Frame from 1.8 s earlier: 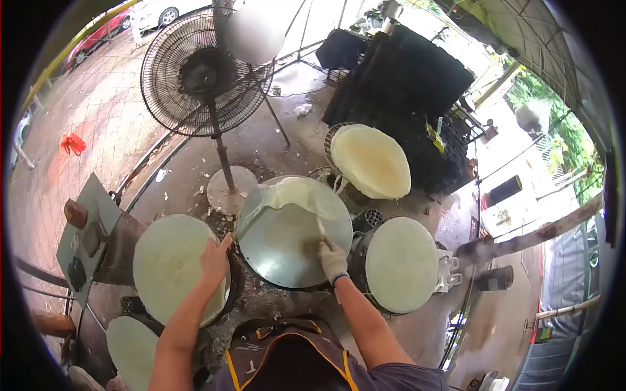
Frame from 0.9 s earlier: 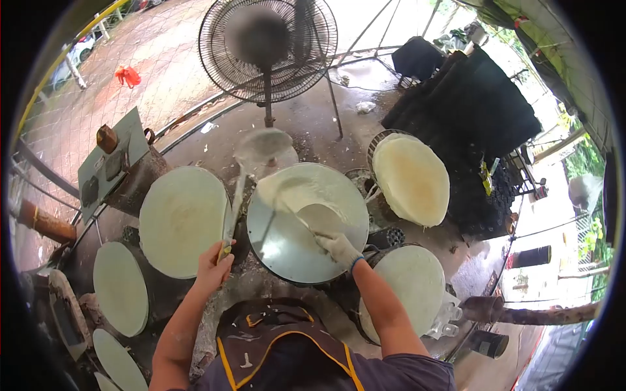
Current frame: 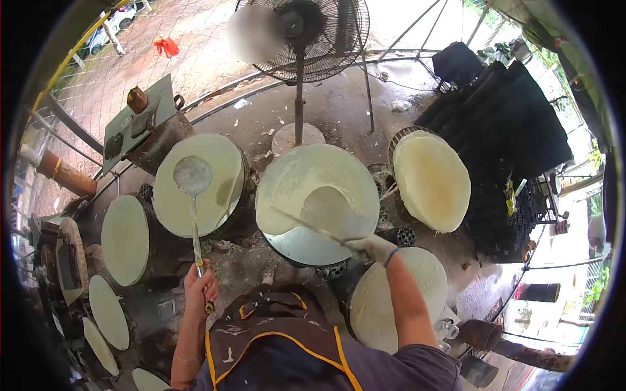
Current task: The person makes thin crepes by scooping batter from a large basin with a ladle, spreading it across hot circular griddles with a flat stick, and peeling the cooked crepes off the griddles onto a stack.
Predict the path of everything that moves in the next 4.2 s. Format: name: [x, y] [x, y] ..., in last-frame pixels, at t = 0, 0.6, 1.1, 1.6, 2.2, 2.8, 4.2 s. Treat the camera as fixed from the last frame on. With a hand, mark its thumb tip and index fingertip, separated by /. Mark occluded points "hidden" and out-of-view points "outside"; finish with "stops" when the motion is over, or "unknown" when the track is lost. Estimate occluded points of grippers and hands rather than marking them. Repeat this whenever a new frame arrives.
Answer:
long-handled metal ladle: [194, 210] [196, 237] [147, 245] [138, 252] [189, 288] [235, 294] [251, 282]
flat spreading stick with wooden handle: [328, 235] [333, 245] [243, 244] [262, 265] [303, 282] [314, 286] [340, 248]
left hand: [208, 272]/[208, 262] [197, 295]/[203, 284] [141, 290]/[146, 283] [131, 297]/[137, 290] [181, 335]/[189, 326] [226, 347]/[232, 333] [235, 314]/[240, 311]
right hand: [349, 241]/[342, 245] [340, 253]/[336, 247] [241, 260]/[241, 256] [251, 271]/[251, 268] [298, 302]/[300, 297] [322, 307]/[323, 302] [341, 262]/[341, 252]

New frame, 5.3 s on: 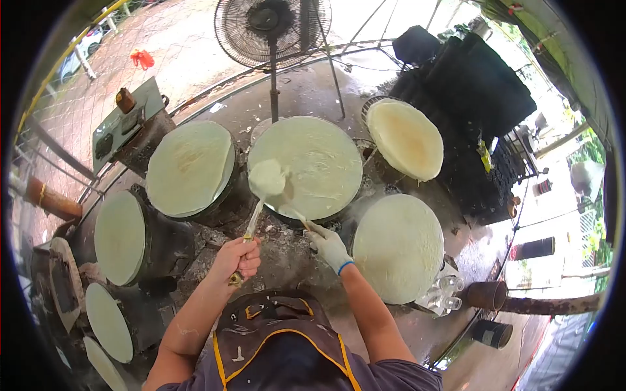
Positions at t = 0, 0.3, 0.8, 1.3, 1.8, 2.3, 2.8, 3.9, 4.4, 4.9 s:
long-handled metal ladle: [258, 208] [217, 215] [203, 271] [119, 278] [84, 295] [78, 301] [90, 272] [105, 221] [160, 192] [167, 204]
flat spreading stick with wooden handle: [304, 222] [330, 220] [286, 244] [217, 213] [131, 193] [100, 201] [171, 163] [219, 153] [401, 86] [373, 127]
thin round crepe with browned center: [119, 238] [119, 238] [119, 238] [119, 238] [119, 238] [102, 234] [150, 184] [200, 142] [399, 107] [401, 135]
thin round pale crepe: [190, 168] [190, 168] [190, 168] [190, 168] [190, 168] [190, 168] [190, 168] [198, 144] [395, 103] hidden
left hand: [253, 243]/[257, 240] [216, 285]/[220, 276] [203, 307]/[208, 303] [132, 310]/[134, 305] [95, 317]/[95, 312] [90, 320]/[89, 315] [99, 299]/[100, 293] [108, 251]/[111, 248] [153, 225]/[160, 219] [170, 248]/[176, 238]
right hand: [312, 235]/[310, 226] [327, 229]/[328, 220] [307, 261]/[302, 254] [216, 241]/[217, 239] [129, 205]/[136, 203] [99, 217]/[103, 215] [160, 162]/[165, 162] [211, 118]/[221, 109] [401, 86]/[403, 86] [377, 134]/[383, 134]

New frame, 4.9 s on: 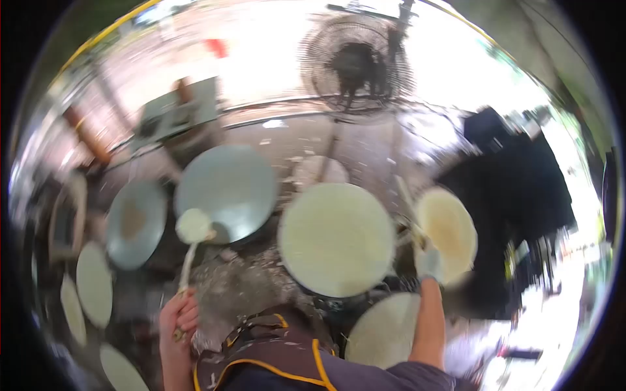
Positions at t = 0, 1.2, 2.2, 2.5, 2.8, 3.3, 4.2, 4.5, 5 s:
long-handled metal ladle: [190, 254] outside hidden hidden hidden outside outside outside outside
flat spreading stick with wooden handle: [417, 230] outside outside outside outside outside [95, 341] [108, 372] outside
left hand: [183, 297]/[191, 290] outside unknown
right hand: [417, 240]/[423, 239] outside outside outside outside outside [101, 346]/[103, 341] [114, 373]/[115, 371] outside

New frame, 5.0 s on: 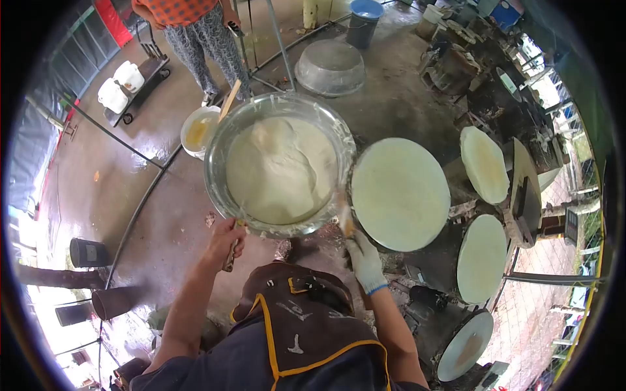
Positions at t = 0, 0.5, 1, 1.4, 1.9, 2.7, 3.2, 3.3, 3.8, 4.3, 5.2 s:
long-handled metal ladle: [249, 194] [266, 174] [264, 90] [258, 83] [482, 328] outside outside outside outside outside outside
flat spreading stick with wooden handle: [345, 217] [308, 185] [285, 133] [315, 137] [449, 362] outside outside outside outside outside outside
left hand: [243, 226]/[245, 227] [262, 198]/[260, 199] [257, 134]/[253, 135] [241, 139]/[237, 143] [412, 370]/[415, 362] outside outside outside outside outside outside
right hand: [352, 245]/[352, 235] [312, 193]/[310, 192] [285, 141]/[282, 139] [314, 152]/[312, 147] [433, 376]/[437, 364] outside outside outside outside outside outside

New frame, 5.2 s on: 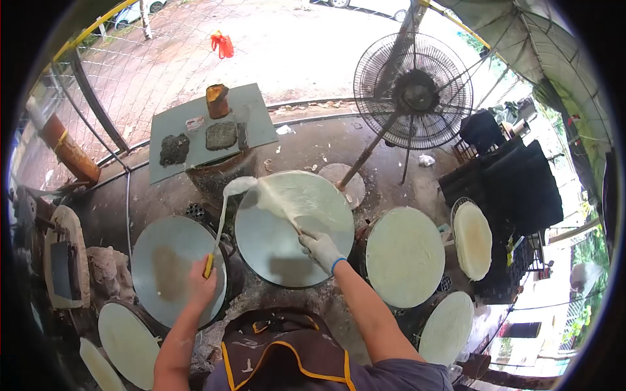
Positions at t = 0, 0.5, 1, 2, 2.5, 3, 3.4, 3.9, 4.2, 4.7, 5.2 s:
long-handled metal ladle: [224, 210] [207, 233] [217, 247] [267, 292] [235, 291] [157, 317] [168, 336] [254, 355] [290, 344] [280, 324] [262, 315]
flat spreading stick with wooden handle: [294, 226] [325, 222] [297, 219] [339, 242] [301, 300] [249, 299] [282, 305] [336, 290] [356, 275] [361, 251] [338, 264]
left hand: [213, 271]/[209, 257] [226, 283]/[223, 277] [237, 298]/[228, 292] [274, 349]/[264, 338] [236, 347]/[227, 334] [184, 368]/[179, 355] [196, 382]/[192, 373] [272, 386]/[269, 376] [306, 381]/[304, 372] [286, 368]/[287, 358] [265, 353]/[266, 345]
right hand: [304, 238]/[301, 234] [324, 229]/[320, 224] [311, 224]/[307, 223] [343, 245]/[335, 242] [304, 314]/[302, 307] [251, 312]/[257, 305] [282, 319]/[281, 317] [341, 313]/[339, 307] [362, 289]/[359, 286] [360, 266]/[361, 254] [345, 279]/[344, 269]

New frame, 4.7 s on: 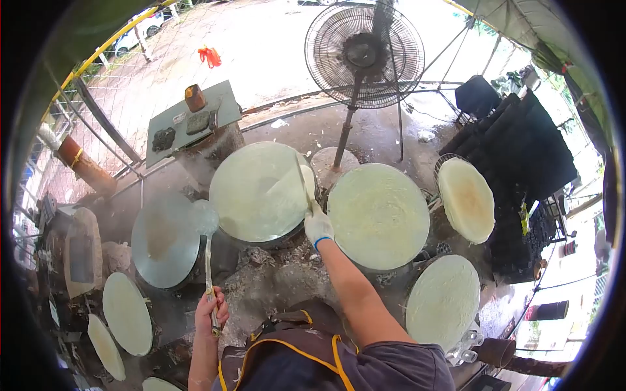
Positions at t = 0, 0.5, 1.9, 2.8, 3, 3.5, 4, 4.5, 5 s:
long-handled metal ladle: [208, 249] [202, 247] [218, 219] [156, 223] [159, 225] [137, 224] [125, 239] [122, 255] [108, 262]
flat spreading stick with wooden handle: [309, 198] [286, 212] [290, 219] [208, 234] [190, 238] [173, 237] [163, 235] [159, 234] [148, 242]
left hand: [212, 297]/[216, 288] [202, 286]/[206, 279] [219, 262]/[221, 260] [168, 263]/[167, 256] [163, 259]/[160, 250] [138, 257]/[135, 247] [123, 273]/[120, 258] [120, 290]/[119, 278] [122, 298]/[114, 289]
right hand: [308, 213]/[313, 204] [292, 226]/[295, 218] [292, 234]/[290, 229] [213, 246]/[216, 235] [196, 256]/[202, 244] [173, 250]/[180, 243] [161, 242]/[167, 236] [161, 239]/[165, 233] [154, 243]/[158, 242]

